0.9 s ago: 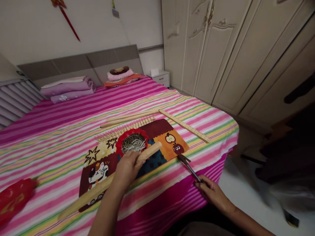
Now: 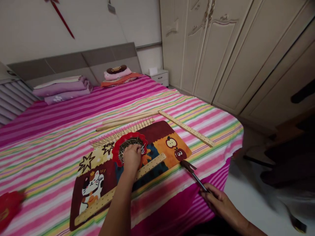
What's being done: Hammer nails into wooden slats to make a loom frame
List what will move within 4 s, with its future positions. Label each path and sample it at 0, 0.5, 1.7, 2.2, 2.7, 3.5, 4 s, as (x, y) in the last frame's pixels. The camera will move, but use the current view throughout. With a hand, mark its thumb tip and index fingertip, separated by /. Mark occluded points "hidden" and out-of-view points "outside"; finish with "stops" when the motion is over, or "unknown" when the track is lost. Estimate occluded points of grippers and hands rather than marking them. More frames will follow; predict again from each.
claw hammer: (194, 177) (195, 177) (196, 177) (196, 177) (196, 178) (196, 179) (182, 160)
small metal nail: hidden hidden (147, 163) (150, 160) (153, 156) (158, 154) (160, 155)
left hand: (139, 149)/(141, 148) (141, 145)/(142, 147) (150, 164)/(149, 162) (143, 182)/(145, 183) (159, 155)/(155, 156) (161, 153)/(160, 154) (161, 154)/(162, 155)
right hand: (200, 190)/(202, 195) (200, 190)/(202, 194) (201, 190)/(203, 192) (201, 190)/(203, 192) (201, 190)/(203, 192) (201, 190)/(206, 198) (192, 177)/(184, 162)

